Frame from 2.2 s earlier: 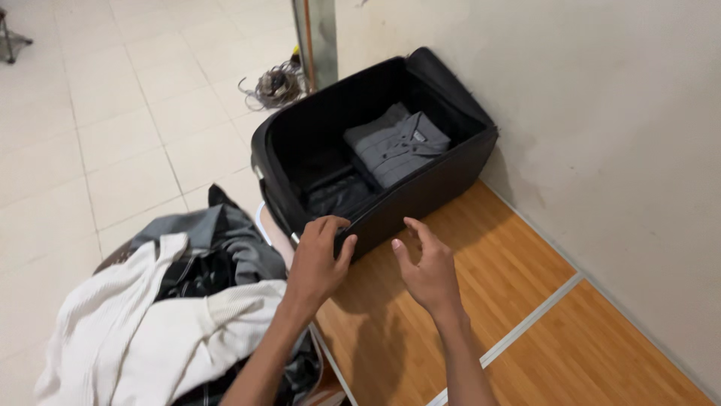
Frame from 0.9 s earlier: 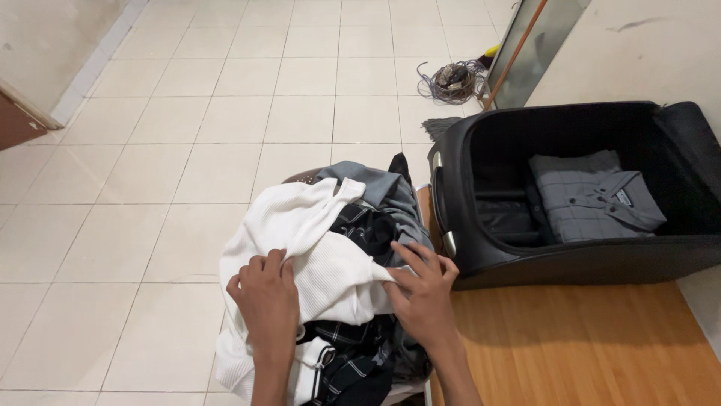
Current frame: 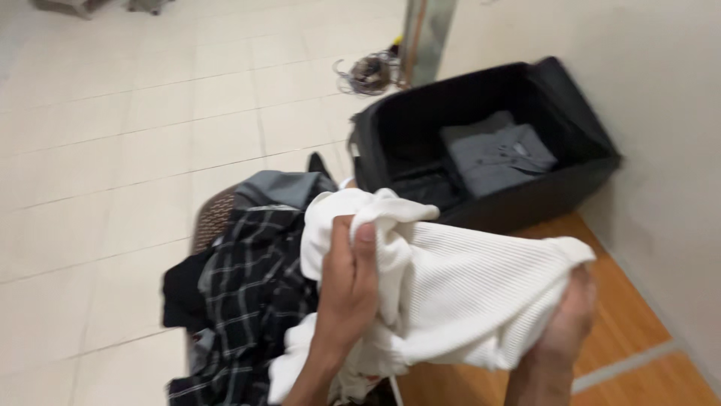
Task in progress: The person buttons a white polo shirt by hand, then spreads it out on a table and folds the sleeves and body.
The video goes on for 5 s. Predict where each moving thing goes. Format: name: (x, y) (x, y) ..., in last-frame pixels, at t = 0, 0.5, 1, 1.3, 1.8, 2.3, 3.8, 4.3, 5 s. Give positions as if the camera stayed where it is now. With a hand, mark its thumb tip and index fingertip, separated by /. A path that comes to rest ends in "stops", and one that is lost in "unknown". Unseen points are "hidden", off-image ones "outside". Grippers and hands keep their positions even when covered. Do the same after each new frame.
white polo shirt with black trim: (434, 288) outside outside outside outside outside outside outside outside
left hand: (363, 227)/(377, 226) (651, 327)/(641, 328) outside/(626, 371) outside (542, 330)/(538, 325) outside outside outside outside
right hand: (583, 261)/(554, 249) outside outside outside outside outside outside outside outside

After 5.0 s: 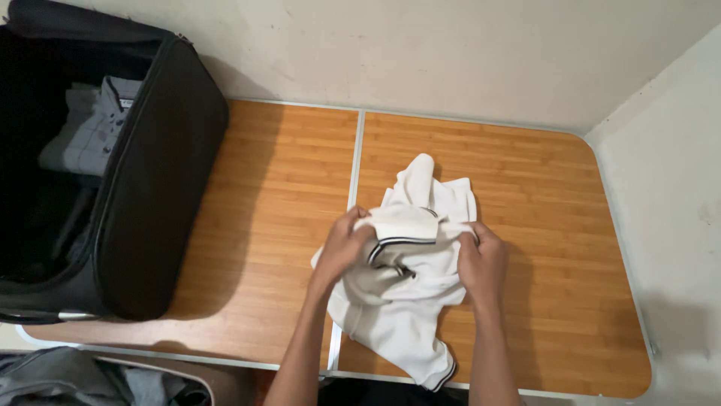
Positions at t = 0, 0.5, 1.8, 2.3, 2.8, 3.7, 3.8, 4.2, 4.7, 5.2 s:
left hand: (375, 229)/(373, 217) (380, 247)/(376, 225) (392, 254)/(389, 242) (387, 241)/(379, 229) (377, 248)/(384, 229) (401, 252)/(395, 244) (378, 237)/(377, 234) (301, 210)/(311, 210) (400, 225)/(391, 210) (406, 265)/(383, 255)
right hand: (465, 235)/(457, 230) (413, 246)/(408, 227) (441, 239)/(448, 220) (422, 254)/(415, 243) (424, 257)/(425, 250) (439, 235)/(431, 231) (459, 227)/(450, 231) (512, 223)/(503, 245) (412, 248)/(424, 222) (474, 220)/(473, 214)

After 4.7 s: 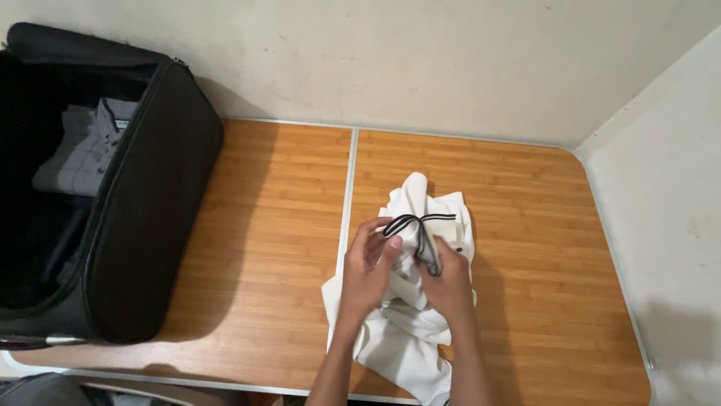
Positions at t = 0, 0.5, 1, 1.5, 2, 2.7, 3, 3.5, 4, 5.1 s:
white polo shirt with black trim: (406, 282) (417, 272) (424, 273) (409, 275) (411, 276) (449, 264) (436, 259) (418, 257) (421, 264) (414, 273)
left hand: (397, 238)/(389, 224) (404, 277)/(381, 268) (334, 260)/(341, 259) (373, 225)/(377, 241) (390, 252)/(378, 229) (438, 290)/(400, 249) (405, 251)/(395, 239) (414, 267)/(397, 223) (383, 257)/(380, 221) (393, 252)/(353, 223)
right hand: (409, 261)/(421, 235) (470, 232)/(470, 226) (537, 237)/(540, 243) (390, 270)/(393, 237) (417, 244)/(412, 253) (538, 228)/(522, 227) (524, 227)/(513, 238) (428, 247)/(423, 227) (437, 250)/(445, 245) (437, 244)/(428, 247)

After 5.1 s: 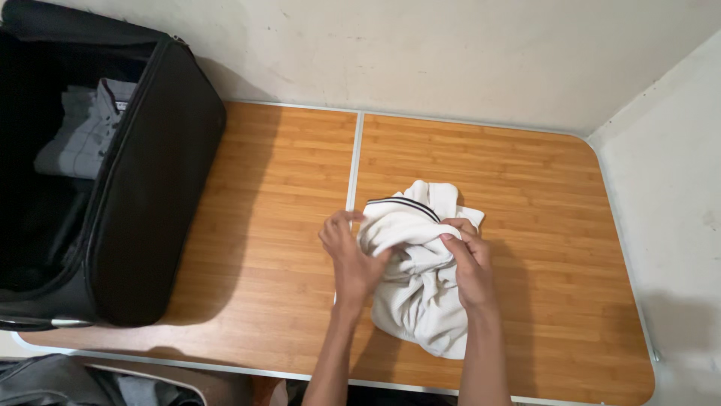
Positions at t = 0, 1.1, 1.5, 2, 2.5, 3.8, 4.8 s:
white polo shirt with black trim: (419, 265) (412, 264) (412, 268) (424, 256) (402, 265) (394, 277) (381, 268)
left hand: (398, 244)/(358, 213) (374, 222)/(383, 229) (369, 226)/(364, 219) (321, 228)/(317, 224) (332, 225)/(312, 218) (382, 225)/(389, 237) (258, 227)/(260, 222)
right hand: (443, 236)/(434, 239) (397, 264)/(406, 256) (419, 251)/(423, 244) (548, 247)/(538, 235) (499, 241)/(489, 235) (417, 267)/(421, 257) (396, 295)/(407, 232)

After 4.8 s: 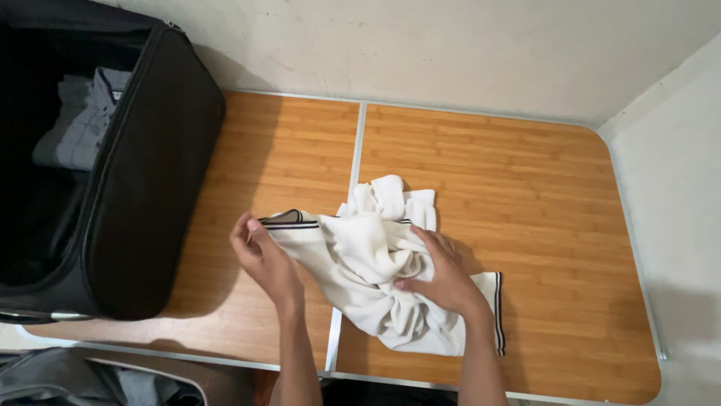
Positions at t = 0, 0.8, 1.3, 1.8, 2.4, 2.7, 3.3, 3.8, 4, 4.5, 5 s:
white polo shirt with black trim: (381, 265) (407, 254) (387, 259) (427, 264) (450, 251) (419, 262) (407, 262) (429, 260) (429, 263) (400, 259) (395, 237)
left hand: (255, 222)/(258, 217) (324, 227)/(325, 219) (343, 211)/(347, 206) (428, 275)/(412, 263) (393, 242)/(402, 237) (376, 217)/(389, 212) (351, 205)/(356, 196) (423, 256)/(407, 233) (395, 237)/(389, 225) (298, 212)/(300, 208) (297, 211)/(308, 207)
right hand: (397, 292)/(408, 227) (473, 256)/(479, 244) (401, 259)/(402, 237) (455, 238)/(445, 234) (491, 222)/(516, 206) (454, 247)/(469, 238) (431, 248)/(424, 243) (515, 210)/(478, 209) (547, 218)/(492, 210) (440, 268)/(452, 260) (455, 203)/(451, 193)

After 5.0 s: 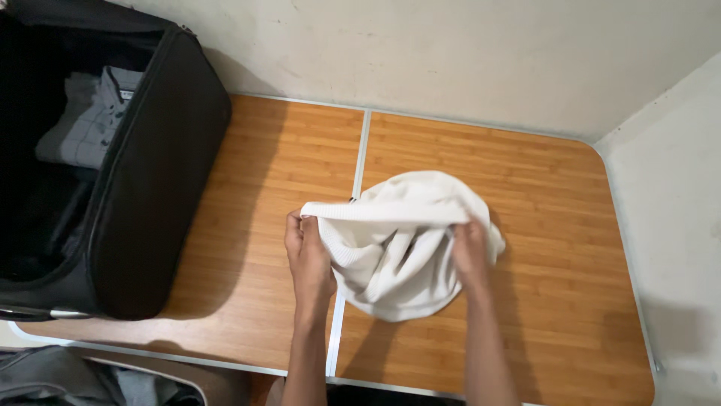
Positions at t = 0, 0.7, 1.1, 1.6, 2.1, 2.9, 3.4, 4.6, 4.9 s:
white polo shirt with black trim: (400, 242) (426, 245) (410, 245) (415, 242) (437, 235) (416, 256) (415, 259) stops
left hand: (307, 212)/(317, 209) (326, 222)/(303, 221) (437, 288)/(433, 228) (446, 288)/(449, 269) (352, 265)/(373, 245) (426, 233)/(419, 225) (417, 221)/(409, 222) (420, 243)/(417, 230) (417, 244)/(417, 237)
right hand: (459, 212)/(455, 202) (538, 251)/(541, 258) (483, 232)/(502, 239) (498, 206)/(501, 199) (447, 142)/(484, 117) (443, 226)/(456, 255) (447, 230)/(449, 238) (428, 243)/(439, 231) (425, 247)/(434, 234)

